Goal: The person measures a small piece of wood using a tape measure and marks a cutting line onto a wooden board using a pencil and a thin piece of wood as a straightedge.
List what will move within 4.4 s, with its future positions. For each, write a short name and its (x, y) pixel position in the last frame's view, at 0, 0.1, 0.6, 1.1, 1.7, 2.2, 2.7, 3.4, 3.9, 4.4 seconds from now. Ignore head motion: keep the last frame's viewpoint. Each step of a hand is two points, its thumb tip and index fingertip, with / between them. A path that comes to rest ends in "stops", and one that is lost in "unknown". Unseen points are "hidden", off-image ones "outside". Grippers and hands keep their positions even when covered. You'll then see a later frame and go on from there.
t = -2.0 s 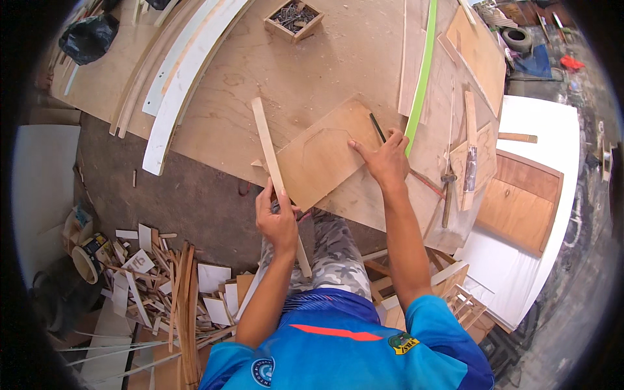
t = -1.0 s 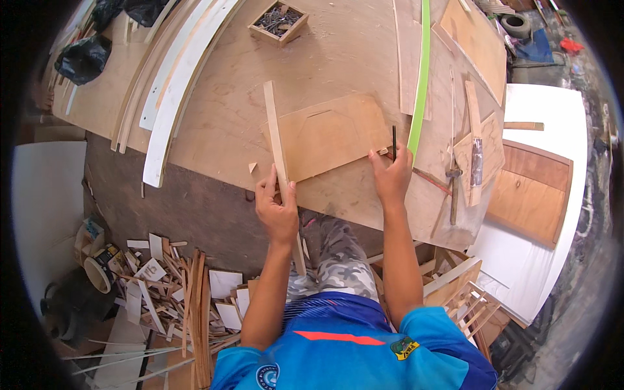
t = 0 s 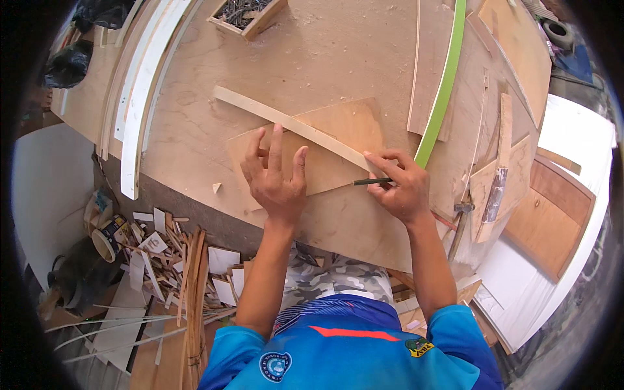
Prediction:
thin pale wooden strip: (310, 134) (310, 133) (279, 140) (272, 124) (262, 122) (266, 112) stops
small plywood board with pencil outline: (307, 151) (307, 151) (301, 146) (277, 145) (269, 136) stops
dark green pencil: (380, 180) (382, 178) (350, 188) (354, 158) (342, 160) (345, 163) (344, 166) (344, 165) (342, 163) (341, 157)
left hand: (301, 149)/(278, 128) (304, 150)/(281, 125) (271, 145)/(240, 123) (265, 144)/(221, 124) (259, 136)/(217, 106) (278, 125)/(242, 102) unknown
right hand: (376, 180)/(368, 154) (377, 177)/(368, 151) (348, 179)/(335, 156) (347, 142)/(326, 127) (336, 147)/(318, 126) (337, 153)/(319, 124) stops

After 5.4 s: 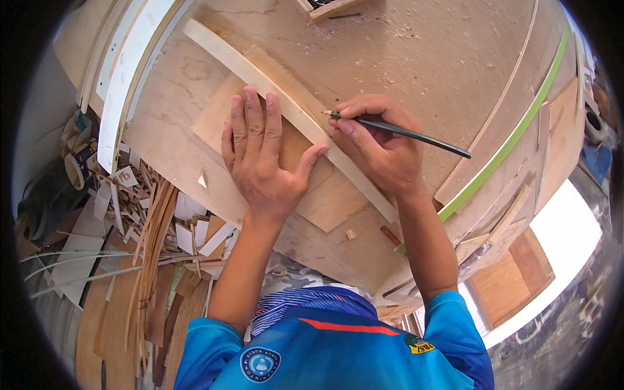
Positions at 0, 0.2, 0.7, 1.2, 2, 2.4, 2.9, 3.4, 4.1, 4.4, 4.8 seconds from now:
thin pale wooden strip: (293, 113) (293, 113) hidden hidden (293, 111) (293, 111) (293, 112) (295, 113) (274, 130) (270, 129) (245, 153)
small plywood board with pencil outline: (286, 137) (286, 137) (286, 137) (286, 137) (286, 137) (286, 137) (286, 137) (286, 137) (286, 137) (293, 138) (316, 149)
dark green pencil: (400, 132) (376, 192) (407, 172) (382, 135) (379, 127) (392, 142) (402, 156) (405, 156) (402, 173) (373, 184) (386, 176)
right hand: (341, 124)/(344, 113) (360, 149)/(355, 136) (368, 163)/(363, 136) (335, 127)/(333, 112) (325, 120)/(331, 107) (342, 135)/(347, 126) (356, 150)/(359, 141) (361, 146)/(364, 136) (364, 153)/(366, 143) (362, 153)/(360, 140) (375, 148)/(370, 138)

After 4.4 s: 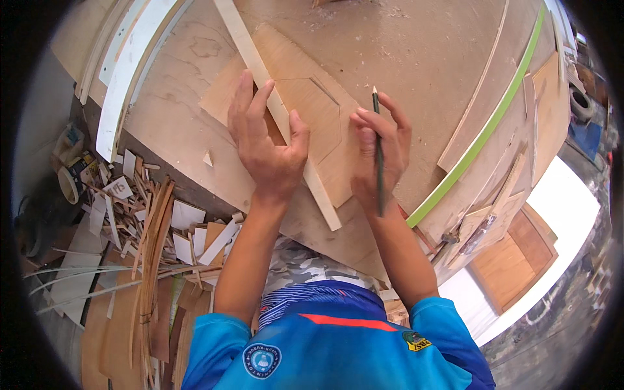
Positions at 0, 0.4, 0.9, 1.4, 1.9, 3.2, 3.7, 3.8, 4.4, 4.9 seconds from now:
thin pale wooden strip: (276, 105) (254, 126) (289, 128) (301, 105) (300, 107) (272, 116) (292, 115) (291, 117) (299, 138) (295, 136)
small plywood board with pencil outline: (297, 115) (321, 127) (335, 133) (333, 131) (340, 134) (337, 130) (339, 131) (337, 132) (340, 150) (340, 155)
dark green pencil: (378, 151) (389, 145) (395, 185) (367, 154) (372, 154) (388, 167) (388, 164) (387, 164) (383, 186) (378, 199)
left hand: (291, 118)/(271, 83) (272, 156)/(242, 116) (280, 148)/(301, 106) (292, 117)/(304, 79) (286, 128)/(300, 85) (268, 139)/(265, 98) (295, 133)/(294, 110) (298, 129)/(295, 107) (309, 140)/(303, 125) (300, 141)/(296, 125)
right hand: (365, 123)/(363, 110) (376, 120)/(371, 108) (388, 166)/(384, 155) (370, 142)/(374, 131) (382, 142)/(385, 135) (386, 155)/(403, 151) (387, 155)/(403, 150) (387, 155)/(404, 149) (382, 180)/(399, 173) (380, 190)/(394, 185)

